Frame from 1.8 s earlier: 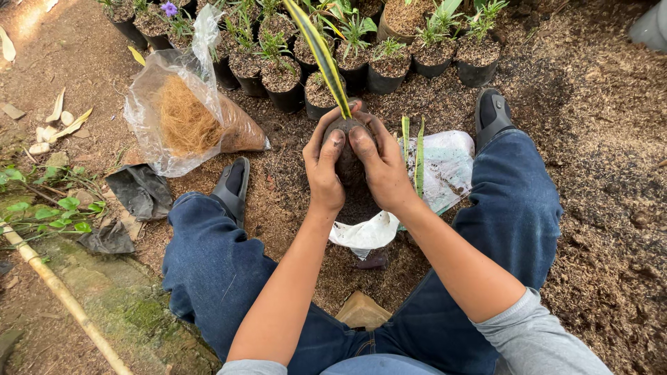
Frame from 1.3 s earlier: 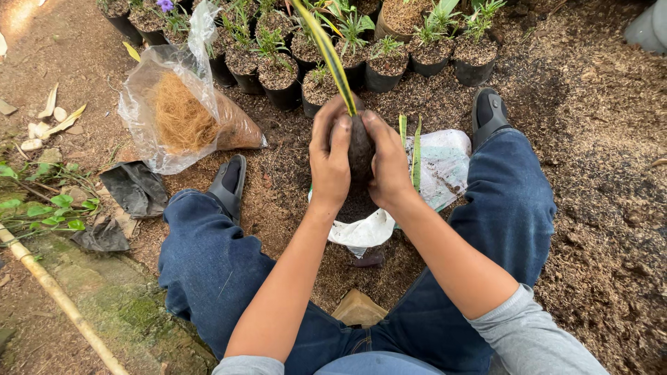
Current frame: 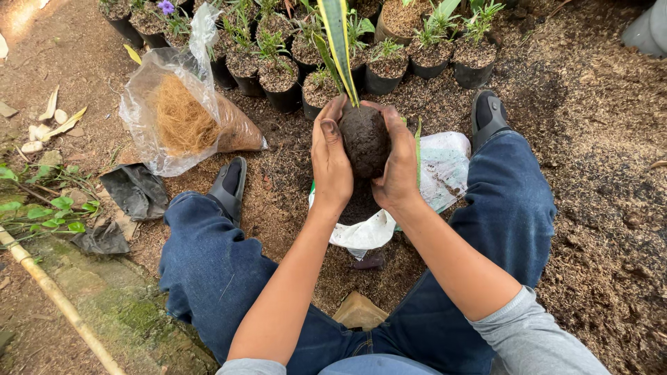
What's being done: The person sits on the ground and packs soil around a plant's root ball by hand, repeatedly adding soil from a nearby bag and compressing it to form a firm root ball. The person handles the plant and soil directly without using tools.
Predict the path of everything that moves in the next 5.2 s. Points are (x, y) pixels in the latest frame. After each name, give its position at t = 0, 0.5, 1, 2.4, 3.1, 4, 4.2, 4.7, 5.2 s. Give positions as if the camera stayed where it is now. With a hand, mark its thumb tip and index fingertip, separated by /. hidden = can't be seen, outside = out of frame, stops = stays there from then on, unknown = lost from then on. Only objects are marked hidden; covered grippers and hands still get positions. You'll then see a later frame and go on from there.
snake plant with soil root ball: (365, 141) (362, 142) (356, 141) (343, 144) (344, 146) (350, 153) stops
left hand: (326, 124)/(339, 99) (352, 127)/(350, 108) (352, 133)/(342, 101) (326, 125)/(331, 97) (326, 127)/(343, 115) (342, 136)/(347, 122) (335, 131)/(347, 124) (317, 132)/(343, 124) (318, 129)/(340, 113)
right hand: (391, 113)/(364, 108) (387, 120)/(363, 110) (369, 129)/(358, 107) (347, 139)/(348, 107) (333, 154)/(351, 104) (367, 144)/(345, 113) (367, 146)/(345, 115) (361, 141)/(345, 113) (369, 132)/(354, 103)

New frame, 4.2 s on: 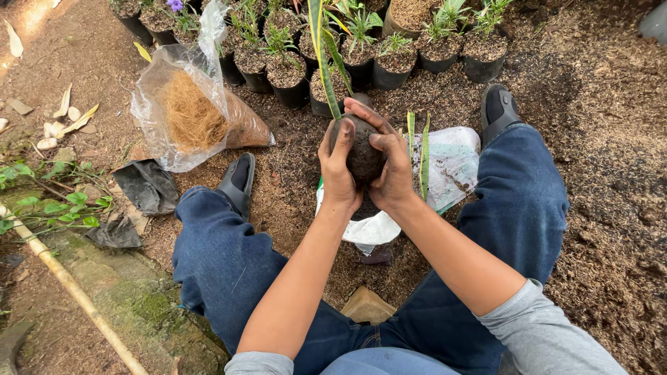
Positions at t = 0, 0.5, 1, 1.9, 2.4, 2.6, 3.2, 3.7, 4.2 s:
left hand: (343, 126)/(355, 119) (324, 127)/(351, 119) (326, 124)/(347, 108) (333, 124)/(360, 116) (346, 128)/(363, 129) (344, 129)/(365, 125) (363, 131)/(367, 120) (378, 132)/(372, 115) (354, 124)/(362, 112)
right hand: (375, 140)/(353, 110) (370, 136)/(353, 108) (377, 126)/(362, 97) (371, 132)/(364, 117) (366, 139)/(359, 127) (369, 136)/(363, 119) (384, 126)/(378, 97) (416, 118)/(397, 82) (389, 109)/(364, 92)

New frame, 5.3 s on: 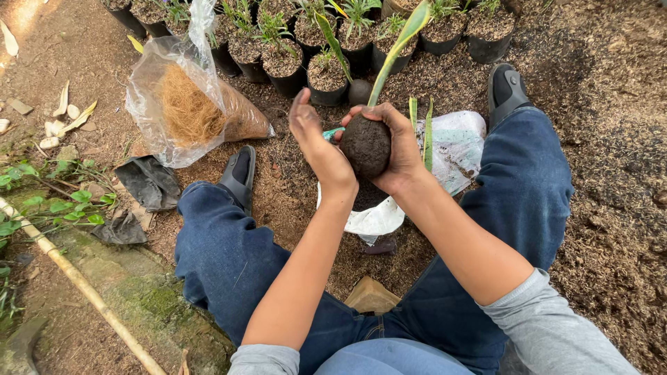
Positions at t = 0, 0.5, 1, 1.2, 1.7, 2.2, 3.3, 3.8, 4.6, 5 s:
snake plant with soil root ball: (366, 146) (365, 143) (383, 129) (383, 130) (377, 129) (377, 121) (377, 128) (375, 135) (379, 143) (375, 145)
left hand: (304, 114)/(308, 94) (296, 116)/(307, 98) (399, 147)/(386, 108) (396, 148)/(388, 113) (383, 152)/(402, 141) (371, 144)/(353, 100) (386, 140)/(377, 107) (355, 134)/(350, 93) (359, 122)/(359, 88) (331, 129)/(353, 85)
right hand: (369, 111)/(355, 112) (380, 104)/(360, 112) (395, 87)/(373, 98) (394, 89)/(372, 99) (389, 90)/(364, 105) (404, 91)/(377, 91) (398, 94)/(384, 98) (392, 102)/(376, 100) (381, 118)/(374, 109) (368, 131)/(367, 113)

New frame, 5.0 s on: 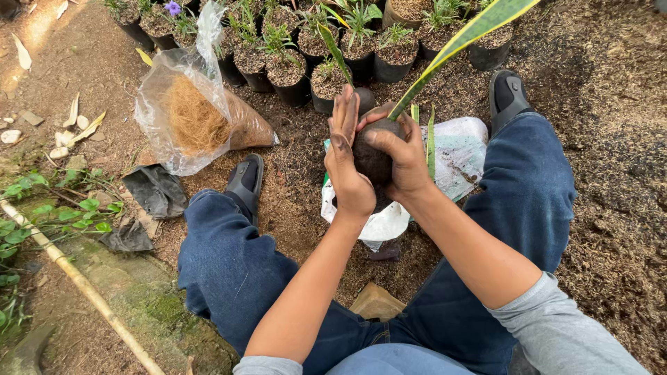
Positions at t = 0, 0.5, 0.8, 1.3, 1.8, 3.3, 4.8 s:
snake plant with soil root ball: (378, 151) (370, 149) (385, 140) (371, 145) (368, 138) (379, 142) (378, 122)
left hand: (336, 136)/(356, 92) (325, 140)/(341, 91) (344, 135)/(328, 92) (349, 129)/(355, 111) (333, 122)/(358, 102) (390, 182)/(388, 105) (389, 161)/(393, 86)
right hand: (371, 137)/(370, 120) (380, 137)/(367, 110) (405, 129)/(377, 78) (371, 132)/(369, 99) (360, 145)/(364, 89) (392, 140)/(377, 104) (384, 118)/(379, 83)

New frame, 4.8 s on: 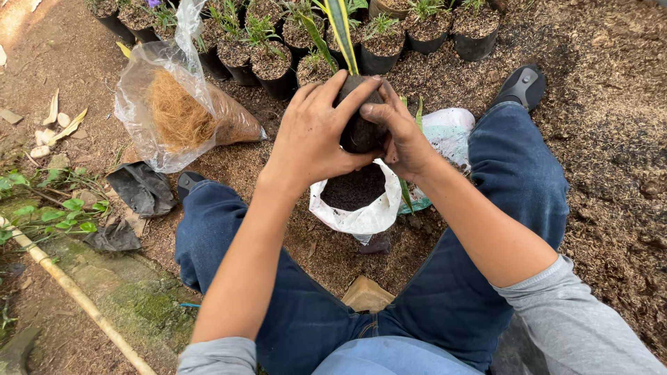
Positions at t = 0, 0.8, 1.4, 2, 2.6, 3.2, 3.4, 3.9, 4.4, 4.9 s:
snake plant with soil root ball: (362, 115) (370, 98) (371, 98) (365, 95) (373, 95) (360, 108) stops
left hand: (373, 154)/(375, 77) (363, 129)/(353, 102) (321, 96)/(318, 88) (364, 135)/(362, 122) (301, 100)/(299, 72) (362, 118)/(342, 96) (351, 112)/(343, 99) (337, 116)/(349, 92) (329, 111)/(334, 89) (339, 110)/(333, 102)
right hand: (367, 110)/(363, 75) (386, 91)/(374, 67) (382, 95)/(374, 67) (389, 94)/(376, 72) (351, 126)/(388, 68) (343, 136)/(369, 75) stops

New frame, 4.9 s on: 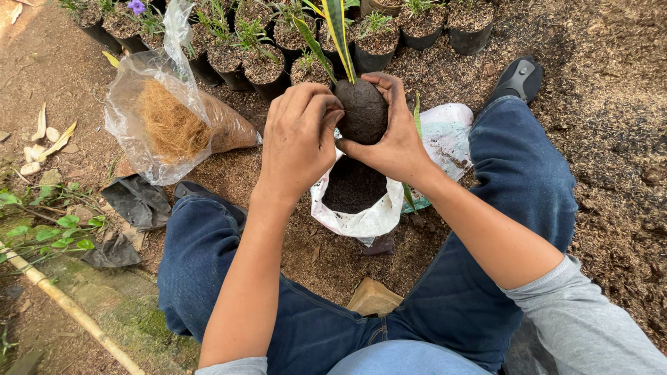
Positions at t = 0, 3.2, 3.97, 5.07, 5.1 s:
snake plant with soil root ball: (361, 111) (343, 115) (351, 103) (365, 115) (368, 113)
right hand: (341, 141)/(367, 77) (327, 141)/(345, 102) (337, 136)/(353, 88) (345, 129)/(350, 108) (343, 129)/(352, 103)

